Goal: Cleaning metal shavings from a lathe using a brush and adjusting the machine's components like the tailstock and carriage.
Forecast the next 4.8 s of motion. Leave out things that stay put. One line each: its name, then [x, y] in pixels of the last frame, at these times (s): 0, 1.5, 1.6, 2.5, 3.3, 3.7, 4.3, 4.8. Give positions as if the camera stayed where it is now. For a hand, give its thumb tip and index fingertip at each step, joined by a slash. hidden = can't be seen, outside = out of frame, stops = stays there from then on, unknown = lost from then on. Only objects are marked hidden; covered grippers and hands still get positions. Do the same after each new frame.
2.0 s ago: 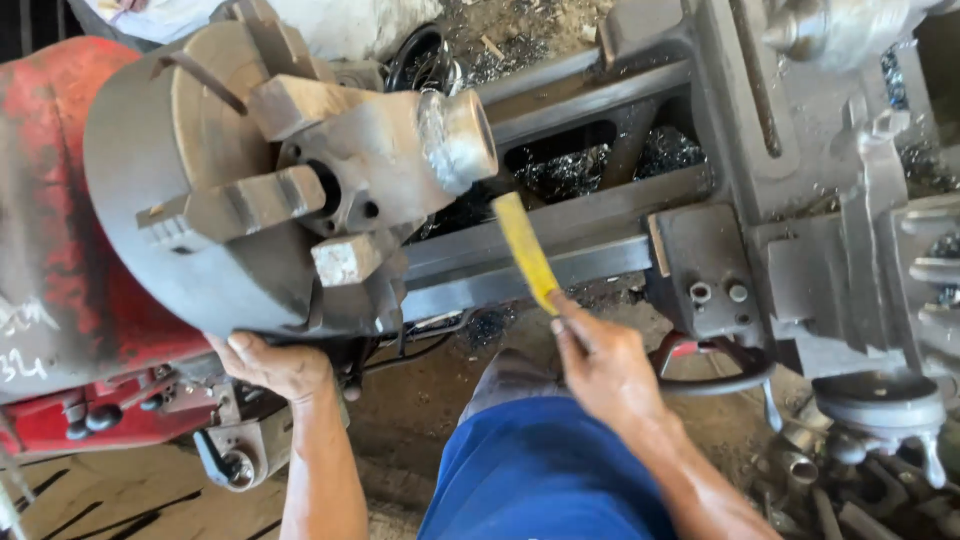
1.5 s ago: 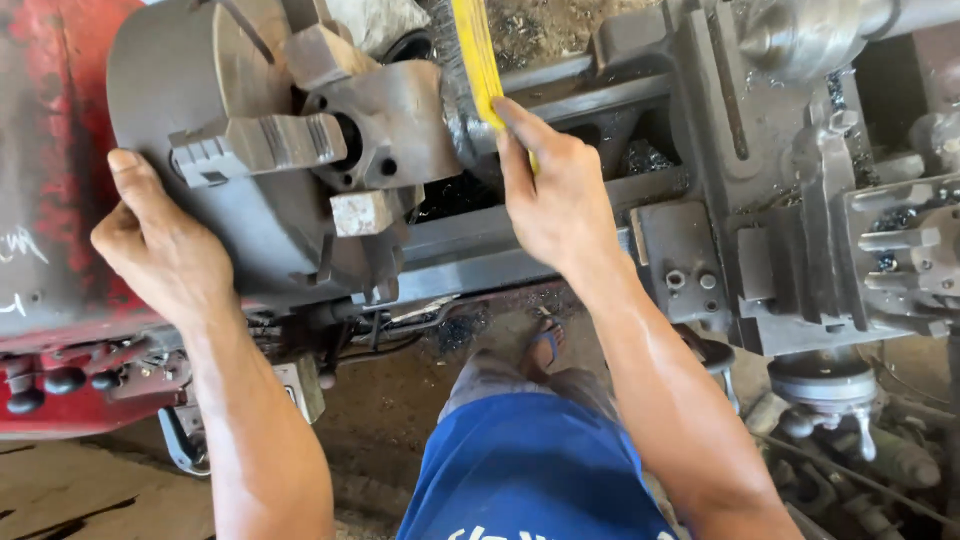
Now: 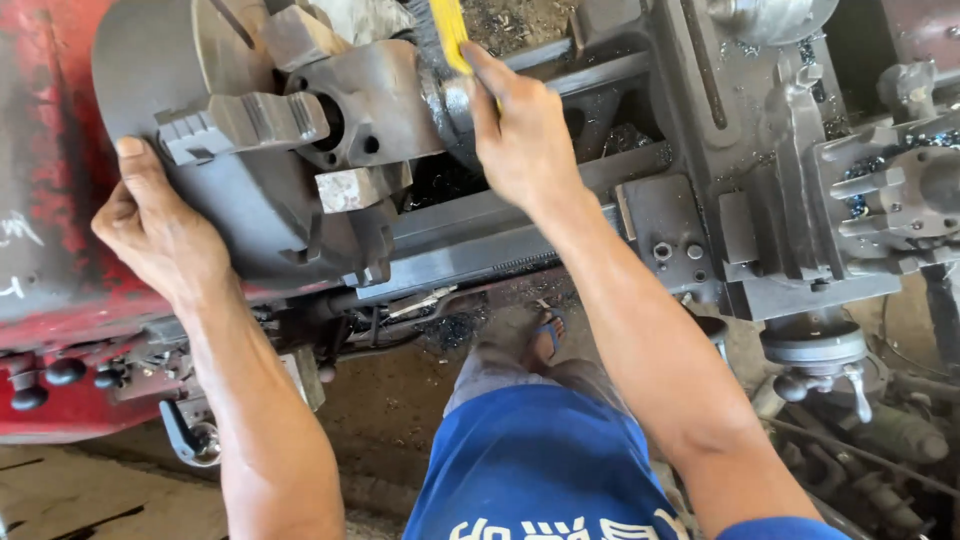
yellow wire brush: [451, 30] [525, 48] [508, 29] [463, 68] [423, 11] [506, 214] [474, 172] [430, 76]
gray lathe chuck with clamped metal yoke: [222, 135] [207, 134] [205, 133] [223, 146] [214, 136] [210, 138] [209, 145] [204, 150]
left hand: [124, 141]/[153, 225] [227, 277]/[203, 267] [244, 271]/[219, 278] [118, 127]/[106, 135] [127, 121]/[171, 171] [121, 116]/[160, 195] [126, 110]/[155, 196] [109, 115]/[174, 167]
right hand: [472, 86]/[463, 45] [571, 100]/[543, 91] [539, 78]/[517, 69] [501, 147]/[482, 122] [462, 61]/[454, 45] [538, 282]/[530, 250] [500, 251]/[488, 216] [470, 178]/[461, 145]

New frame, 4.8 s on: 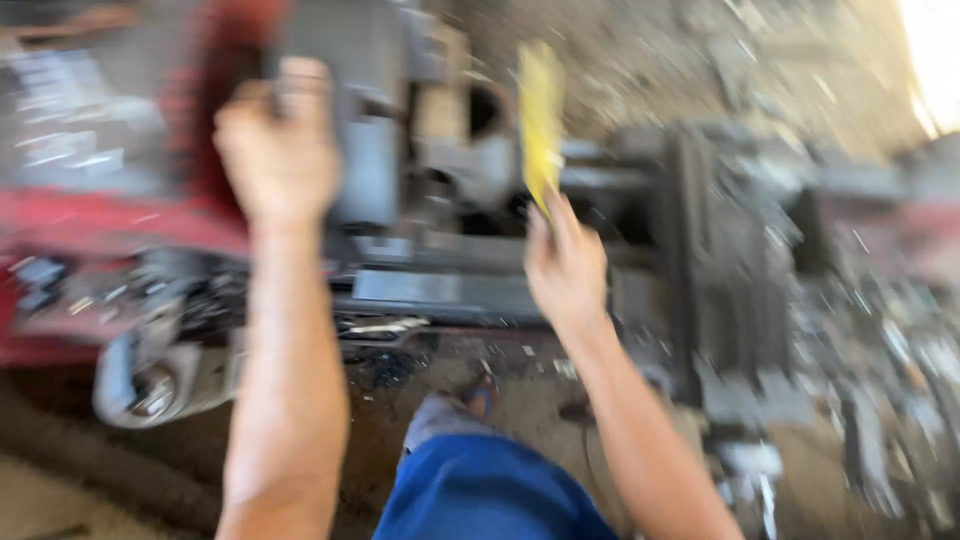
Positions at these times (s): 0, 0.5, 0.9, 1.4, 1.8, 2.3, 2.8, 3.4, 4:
yellow wire brush: [538, 132] [548, 139] [547, 279] [539, 245] [548, 86] [550, 184] [557, 146] [537, 205] [508, 224]
gray lathe chuck with clamped metal yoke: [348, 117] [346, 110] [352, 107] [360, 110] [352, 113] [355, 106] [344, 118] [338, 122] [310, 127]
left hand: [302, 59]/[307, 120] [279, 71]/[305, 119] [293, 77]/[302, 117] [301, 73]/[313, 114] [310, 64]/[307, 116] [311, 57]/[296, 129] [307, 79]/[291, 145] [301, 158]/[303, 191] [295, 184]/[288, 212]
right hand: [537, 219]/[541, 191] [551, 202]/[556, 178] [550, 336]/[555, 314] [545, 301]/[547, 286] [548, 159]/[552, 142] [549, 247]/[551, 223] [578, 225]/[575, 191] [564, 275]/[569, 247] [525, 296]/[534, 265]

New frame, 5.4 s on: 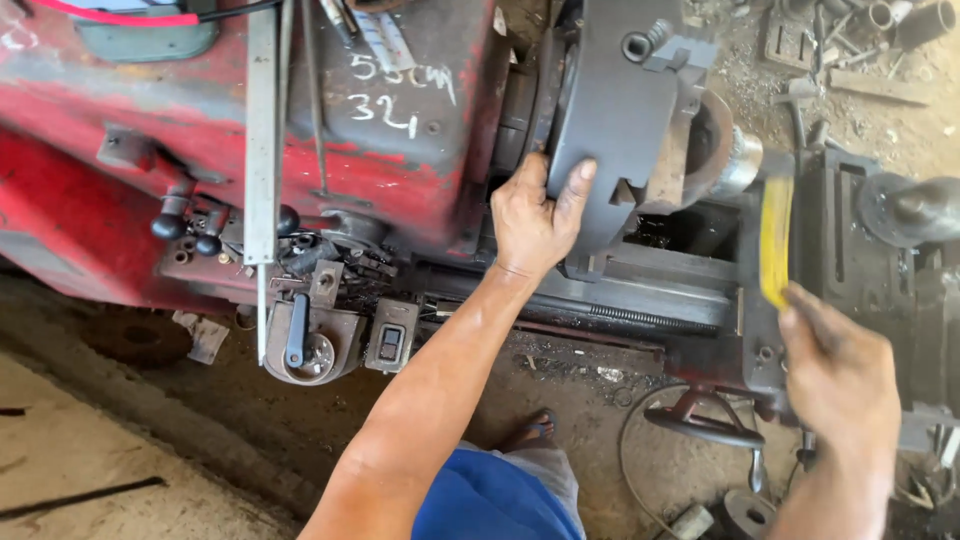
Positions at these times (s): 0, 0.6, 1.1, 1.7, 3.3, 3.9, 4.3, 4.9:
yellow wire brush: [775, 245] [793, 254] [757, 232] outside outside [741, 474] [750, 370] [778, 275]
gray lathe chuck with clamped metal yoke: [615, 127] [605, 139] [607, 132] [629, 158] hidden hidden [643, 143] [684, 142]
left hand: [586, 171]/[546, 192] [587, 161]/[558, 186] [583, 158]/[555, 186] [603, 181]/[568, 190] unknown
right hand: [792, 314]/[791, 288] [797, 320]/[791, 299] [726, 286]/[726, 274] outside outside unknown

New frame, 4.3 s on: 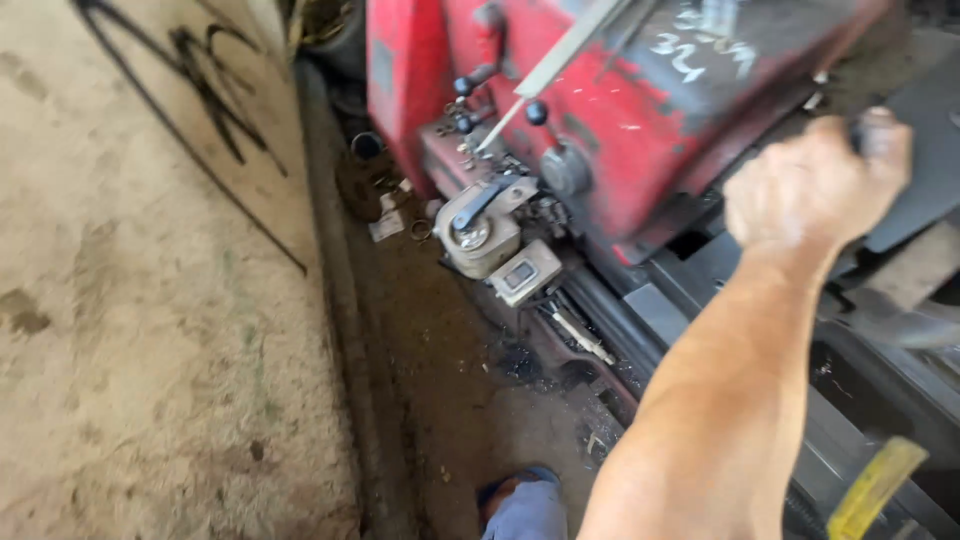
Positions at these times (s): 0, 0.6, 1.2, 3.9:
yellow wire brush: [873, 490] outside outside outside
gray lathe chuck with clamped metal yoke: [912, 180] outside [913, 172] [841, 182]
left hand: [924, 201]/[869, 224] [919, 129]/[861, 158] [890, 119]/[837, 143] [829, 119]/[801, 143]
right hand: [868, 104]/[828, 167] [925, 525]/outside outside [915, 425]/[949, 417]

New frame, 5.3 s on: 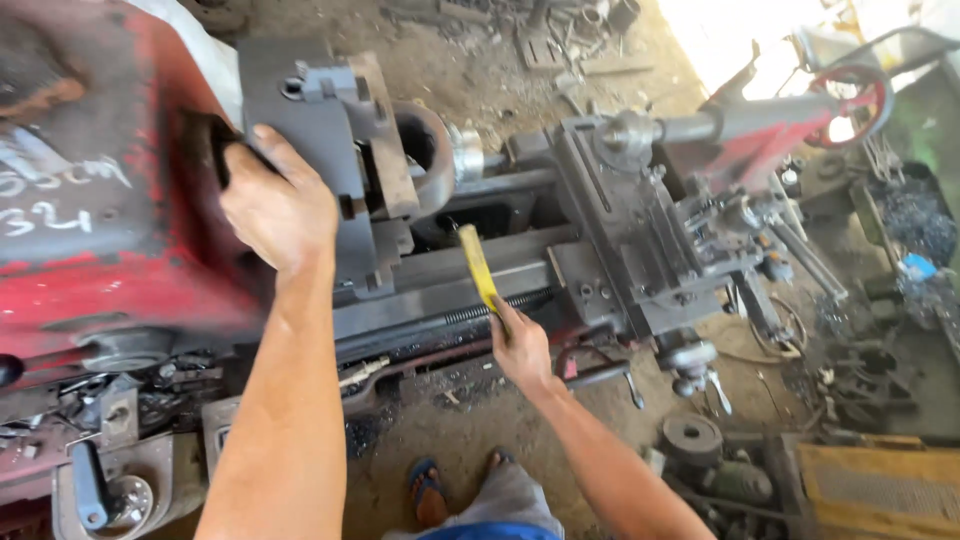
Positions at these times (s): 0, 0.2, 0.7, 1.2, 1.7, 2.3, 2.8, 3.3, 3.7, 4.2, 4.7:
yellow wire brush: [480, 270] [484, 192] [493, 251] [477, 214] [466, 123] [428, 82] [472, 161] [471, 118] [508, 213] [487, 248] [490, 211]
gray lathe chuck with clamped metal yoke: [312, 162] [311, 160] [319, 169] [317, 169] [305, 178] [307, 175] [311, 181] [316, 188] [314, 183] [315, 166] [317, 163]
right hand: [491, 317]/[489, 299] [486, 249]/[483, 226] [489, 302]/[489, 281] [480, 277]/[478, 252] [491, 170]/[482, 152] [455, 112]/[449, 115] [484, 217]/[477, 193] [489, 148]/[491, 153] [505, 258]/[505, 244] [492, 293]/[490, 274] [491, 252]/[491, 230]

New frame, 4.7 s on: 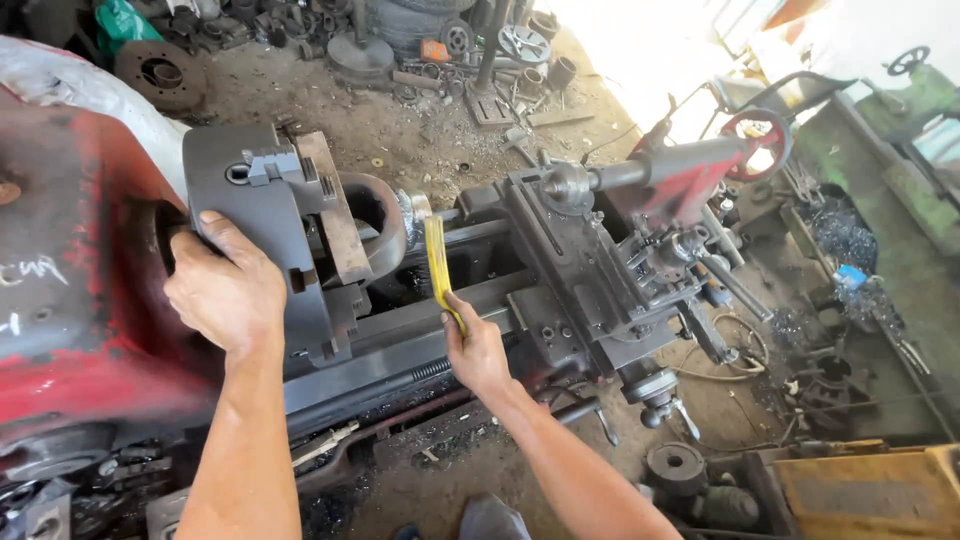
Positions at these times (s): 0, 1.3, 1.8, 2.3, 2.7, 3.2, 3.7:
yellow wire brush: [439, 267] [460, 238] [435, 197] [435, 181] [433, 171] [441, 216] [426, 175]
right hand: [445, 307]/[442, 286] [474, 272]/[468, 254] [456, 247]/[445, 237] [450, 237]/[445, 228] [450, 225]/[441, 211] [465, 263]/[458, 248] [445, 218]/[435, 207]

